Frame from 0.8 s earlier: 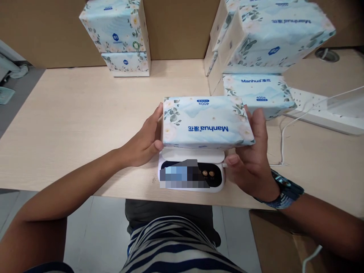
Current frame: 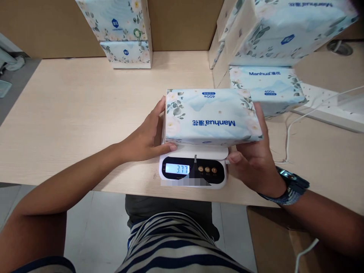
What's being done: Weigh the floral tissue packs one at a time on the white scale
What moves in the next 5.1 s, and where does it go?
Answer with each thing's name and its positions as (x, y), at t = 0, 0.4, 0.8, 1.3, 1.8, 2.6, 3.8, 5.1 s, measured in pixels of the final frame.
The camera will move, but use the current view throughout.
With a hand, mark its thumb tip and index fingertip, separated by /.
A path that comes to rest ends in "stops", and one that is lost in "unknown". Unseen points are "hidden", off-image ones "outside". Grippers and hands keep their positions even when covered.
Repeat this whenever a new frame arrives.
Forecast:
left hand: (172, 158)/(170, 95) (173, 158)/(171, 96) (173, 158)/(170, 95) (172, 159)/(169, 96) (170, 158)/(165, 97) (170, 159)/(165, 96) (169, 160)/(165, 97) (163, 172)/(155, 96)
right hand: (224, 159)/(255, 104) (223, 158)/(256, 104) (223, 157)/(258, 104) (224, 159)/(257, 105) (222, 161)/(256, 105) (223, 163)/(265, 99) (223, 165)/(266, 101) (219, 156)/(262, 102)

